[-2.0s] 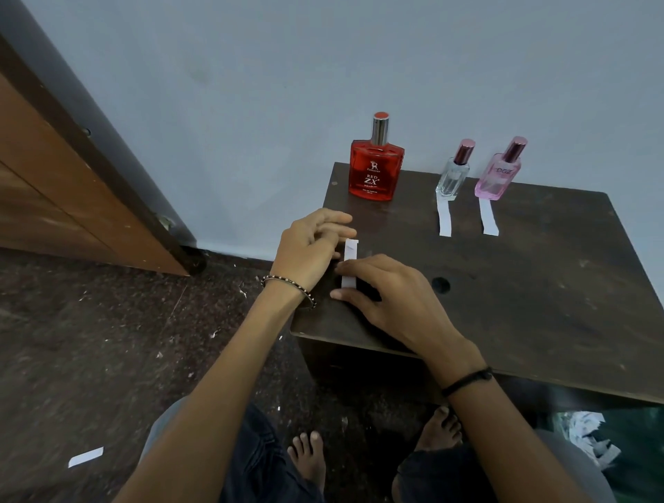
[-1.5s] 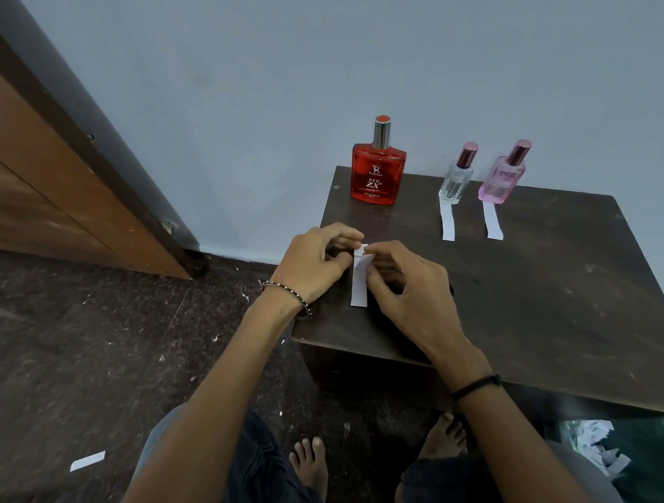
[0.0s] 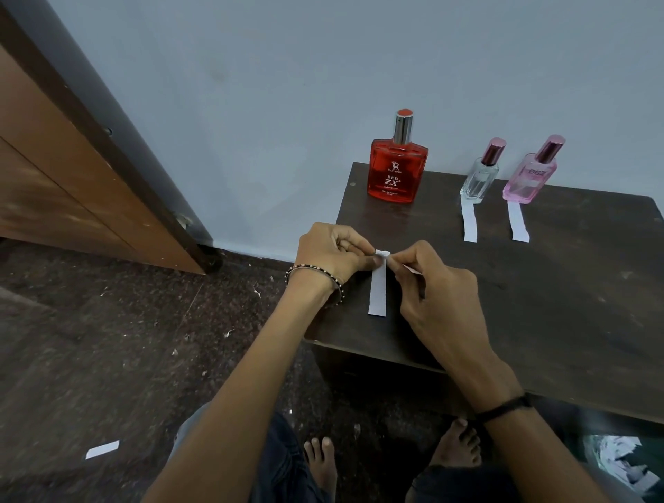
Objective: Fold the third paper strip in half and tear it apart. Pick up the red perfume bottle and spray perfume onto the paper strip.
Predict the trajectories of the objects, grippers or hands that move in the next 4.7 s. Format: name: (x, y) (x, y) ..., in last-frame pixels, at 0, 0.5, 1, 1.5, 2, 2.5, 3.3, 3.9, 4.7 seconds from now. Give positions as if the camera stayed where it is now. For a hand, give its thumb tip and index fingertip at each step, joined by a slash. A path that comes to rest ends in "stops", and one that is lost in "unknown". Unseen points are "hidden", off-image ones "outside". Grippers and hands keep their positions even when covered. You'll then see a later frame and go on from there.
red perfume bottle: (396, 171) (396, 171) (396, 171) (396, 171) (396, 171) (426, 187) (490, 277) (486, 273) (481, 271)
silver perfume cap with red top: (403, 127) (403, 127) (403, 127) (403, 127) (403, 127) (445, 128) (490, 206) (476, 204) (469, 207)
white paper strip: (409, 269) (402, 271) (417, 257) (398, 252) (374, 242) (371, 228) hidden hidden hidden
left hand: (383, 261)/(372, 253) (375, 262)/(373, 257) (377, 256)/(372, 250) (384, 229)/(375, 207) (357, 216)/(366, 212) (363, 209)/(363, 198) (479, 202)/(481, 231) (473, 204)/(474, 219) (472, 202)/(471, 223)
right hand: (396, 268)/(395, 266) (394, 272)/(393, 271) (414, 259)/(414, 252) (412, 269)/(399, 237) (381, 178)/(437, 148) (414, 179)/(440, 165) (491, 257)/(483, 234) (483, 260)/(482, 235) (477, 258)/(472, 244)

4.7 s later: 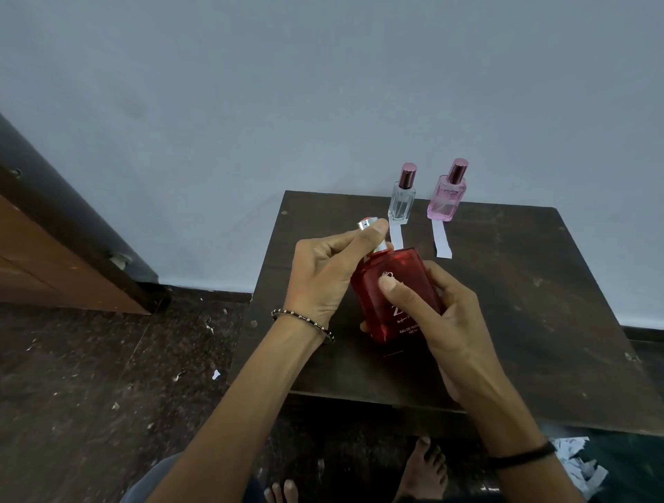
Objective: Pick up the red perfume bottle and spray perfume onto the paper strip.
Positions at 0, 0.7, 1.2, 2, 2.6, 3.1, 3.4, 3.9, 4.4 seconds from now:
red perfume bottle: (396, 295) (402, 301) (412, 313) (390, 307) (394, 307) (466, 300) (444, 301) (409, 304) (391, 305)
silver perfume cap with red top: (373, 233) (334, 217) (346, 227) (366, 240) (364, 238) (356, 235) (354, 237) (348, 234) (367, 241)
white paper strip: hidden (346, 252) (358, 262) (371, 267) (372, 267) (371, 271) (365, 272) (360, 267) hidden
left hand: (380, 227)/(385, 247) (337, 206)/(348, 220) (353, 216)/(359, 226) (376, 231)/(377, 246) (374, 231)/(376, 246) (364, 224)/(366, 239) (361, 225)/(363, 238) (353, 221)/(357, 240) (373, 231)/(377, 254)
right hand: (387, 283)/(385, 268) (395, 286)/(380, 258) (416, 282)/(375, 257) (354, 330)/(383, 255) (356, 330)/(384, 253) (467, 266)/(440, 263) unknown

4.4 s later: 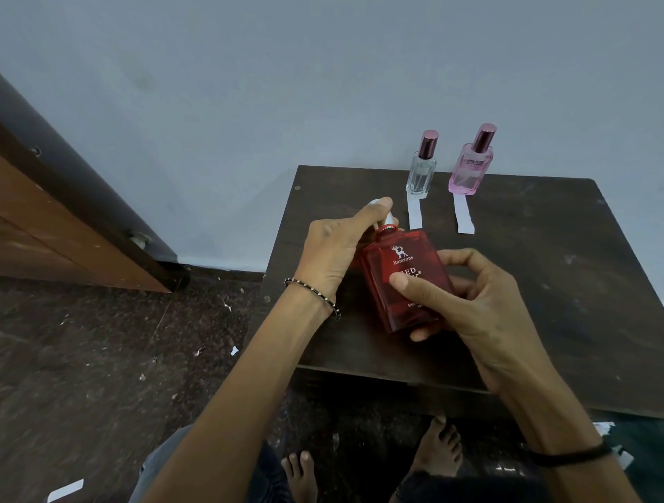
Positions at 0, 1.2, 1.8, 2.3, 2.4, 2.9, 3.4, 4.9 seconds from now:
red perfume bottle: (408, 280) (511, 260) (602, 202) (604, 197) (604, 196) (627, 183) (574, 167) (542, 165)
silver perfume cap with red top: (383, 214) (519, 185) (648, 128) (639, 128) (637, 128) outside (594, 105) (577, 116)
white paper strip: hidden (431, 267) (523, 236) (544, 205) (544, 205) (551, 210) (537, 212) (541, 216)
left hand: (390, 202)/(394, 228) (423, 240)/(428, 233) (523, 211)/(520, 209) (519, 209)/(521, 201) (524, 223)/(526, 208) (568, 224)/(554, 209) (544, 220)/(534, 213) (522, 230)/(524, 212)
right hand: (399, 284)/(417, 257) (518, 257)/(516, 237) (603, 193)/(614, 184) (603, 188)/(621, 180) (603, 187)/(621, 178) (628, 173)/(648, 164) (568, 166)/(595, 147) (555, 221)/(588, 179)

